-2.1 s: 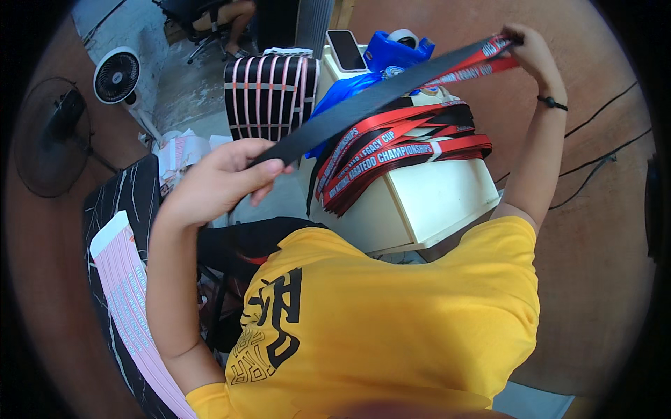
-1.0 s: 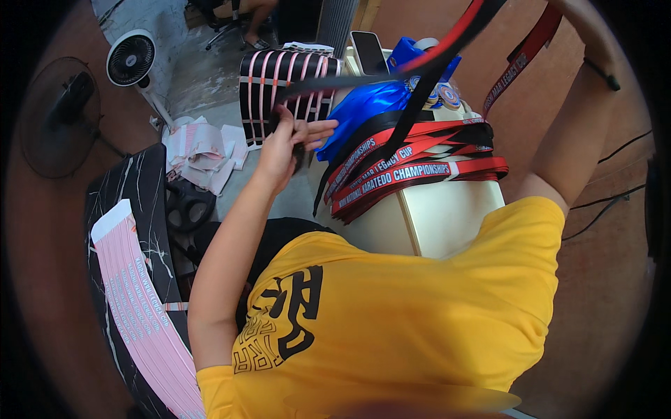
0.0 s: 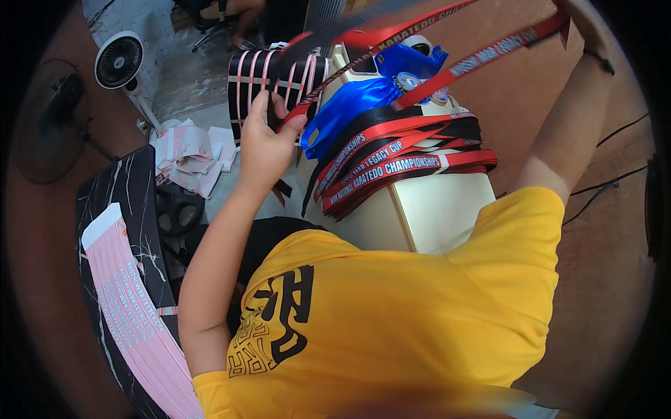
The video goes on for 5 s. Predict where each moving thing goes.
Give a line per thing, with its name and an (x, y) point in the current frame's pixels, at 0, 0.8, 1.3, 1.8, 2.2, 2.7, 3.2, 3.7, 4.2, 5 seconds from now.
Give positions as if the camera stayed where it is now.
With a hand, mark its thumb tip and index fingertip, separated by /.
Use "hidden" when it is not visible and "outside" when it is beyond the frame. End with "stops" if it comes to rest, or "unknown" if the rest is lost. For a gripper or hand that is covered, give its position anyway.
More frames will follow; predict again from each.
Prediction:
red and black lanyard straps: (383, 21) (453, 72) (409, 100) (383, 124) (390, 119) (378, 119) (370, 123) (379, 121) (320, 166) (323, 150)
left hand: (301, 119)/(284, 106) (354, 106)/(345, 93) (307, 140)/(299, 133) (273, 165)/(272, 150) (300, 183)/(298, 147) (286, 179)/(284, 162) (259, 195)/(253, 185) (258, 214)/(252, 206) (288, 214)/(286, 206) (276, 175)/(261, 160)
right hand: outside (562, 59)/(562, 54) (508, 95)/(509, 88) (494, 123)/(491, 125) (495, 136)/(489, 125) (417, 128)/(405, 112) (444, 115)/(438, 98) (478, 128)/(465, 115) (324, 149)/(322, 144) (267, 166)/(268, 161)

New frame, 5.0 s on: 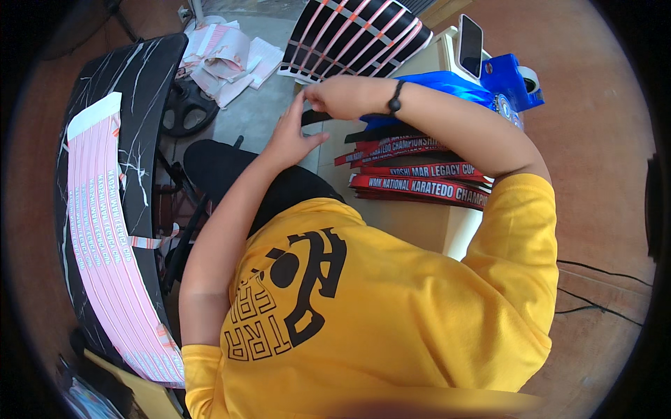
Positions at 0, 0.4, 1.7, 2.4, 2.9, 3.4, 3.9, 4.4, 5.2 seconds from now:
red and black lanyard straps: (383, 122) (414, 50) (379, 139) stops
pink printed transfer paper sheet: (105, 236) (105, 236) (105, 236) (105, 236) (105, 236) (105, 236) (132, 260) (130, 270) (83, 210)
left hand: (320, 124)/(310, 100) (311, 78)/(305, 60) (359, 152)/(359, 131) (239, 235)/(229, 204) (182, 274)/(162, 246) (160, 282)/(120, 277) (195, 320)/(164, 307) (162, 182)/(142, 174) (151, 295)/(136, 298)
right hand: (317, 111)/(319, 105) (527, 87)/(519, 78) (529, 201)/(535, 191) outside unknown

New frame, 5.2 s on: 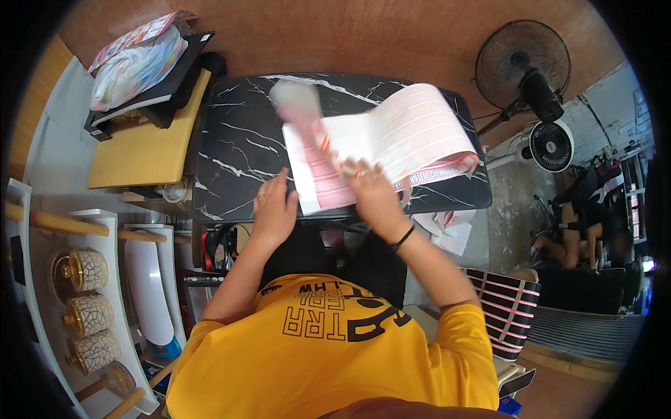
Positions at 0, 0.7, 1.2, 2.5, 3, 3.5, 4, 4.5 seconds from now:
pink printed transfer paper sheet: (388, 141) (346, 134) (327, 151) (316, 178) (421, 214) (397, 270) (462, 237) (453, 235)
left hand: (294, 195)/(284, 172) (338, 196)/(309, 140) (324, 207)/(322, 190) (319, 231)/(331, 196) (329, 227)/(348, 215) (337, 189)/(341, 169) (338, 187)/(342, 169) (340, 188)/(343, 174)
right hand: (360, 190)/(344, 167) (383, 181)/(371, 171) (400, 186)/(410, 162) (339, 231)/(341, 198) (440, 257)/(446, 243) (426, 278)/(427, 279) (467, 237)/(471, 237) (468, 270)/(471, 270)

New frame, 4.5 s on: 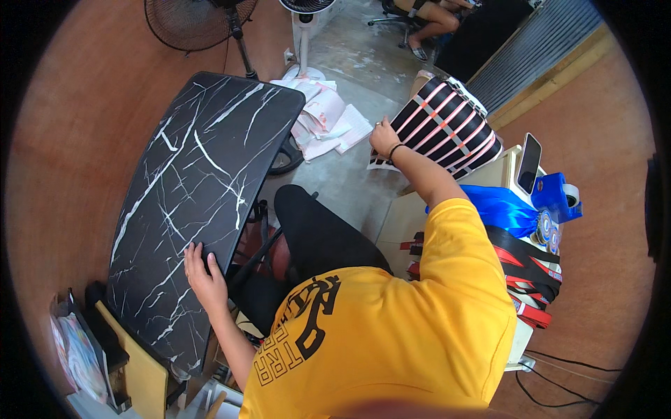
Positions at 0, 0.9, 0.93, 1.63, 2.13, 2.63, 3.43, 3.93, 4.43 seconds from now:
paper sheet with black straps taped on: (440, 128) (246, 164) (229, 173) (198, 236) (196, 247) (193, 246) (178, 282) (173, 292) (172, 293)
left hand: (208, 256)/(199, 245) (162, 209)/(167, 206) (144, 231)/(148, 227) (175, 375)/(174, 371) (176, 374)/(177, 373) (176, 372)/(177, 372) (174, 371)/(173, 370) (165, 370)/(165, 366) (164, 358)/(163, 358)
right hand: (377, 141)/(380, 137) (236, 94)/(231, 72) (228, 113)/(224, 89) (167, 243)/(148, 233) outside/(203, 406) outside (168, 351)/(158, 348) (168, 353)/(160, 347) (170, 354)/(167, 349)

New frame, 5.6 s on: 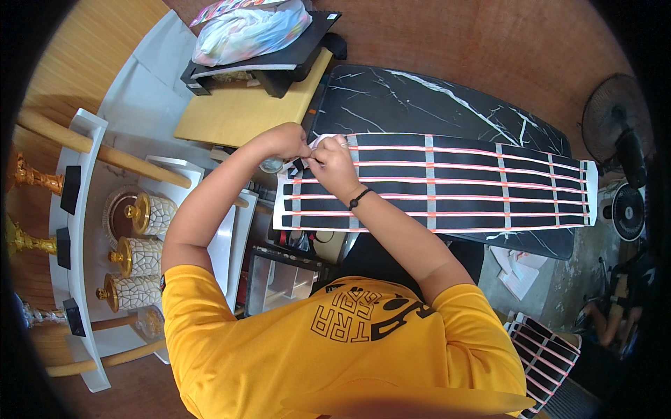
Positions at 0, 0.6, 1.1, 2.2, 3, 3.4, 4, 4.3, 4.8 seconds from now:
left hand: (304, 155)/(297, 152) (302, 149)/(297, 149) (317, 165)/(297, 140) (316, 164)/(303, 149) (299, 157)/(291, 144) (302, 159)/(296, 148) (299, 181)/(298, 177) (288, 184)/(283, 183) (282, 183)/(278, 182)
right hand: (310, 160)/(313, 160) (314, 147)/(318, 144) (315, 151)/(316, 145) (324, 150)/(320, 146) (310, 157)/(306, 151) (308, 158)/(311, 156) (308, 158)/(311, 159) (310, 149)/(311, 148) (302, 164)/(307, 166)

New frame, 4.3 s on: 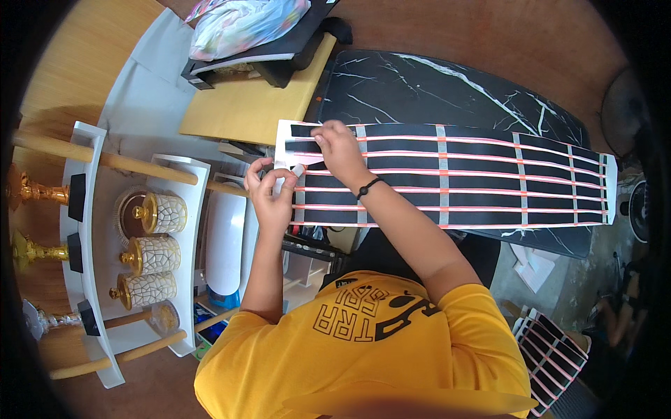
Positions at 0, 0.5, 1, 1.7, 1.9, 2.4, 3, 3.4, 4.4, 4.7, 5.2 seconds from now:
strip of tape with orange marks: (300, 189) (299, 193) (297, 193) (290, 213) (278, 217) (284, 204) (272, 238) (261, 253) (278, 276) (280, 282) (292, 243)
left hand: (293, 178)/(288, 177) (287, 177)/(283, 176) (294, 195)/(287, 191) (271, 217)/(263, 221) (252, 211)/(246, 218) (261, 207)/(252, 214) (245, 214)/(236, 218) (239, 227)/(229, 234) (261, 301)/(258, 302) (264, 316)/(260, 312) (278, 264)/(279, 258)
right hand: (316, 140)/(317, 139) (308, 156)/(313, 158) (310, 150)/(316, 151) (306, 164)/(312, 163) (302, 169)/(308, 165) (306, 186)/(314, 183) (302, 203)/(307, 196) (312, 201)/(316, 199) (313, 200)/(322, 198) stops

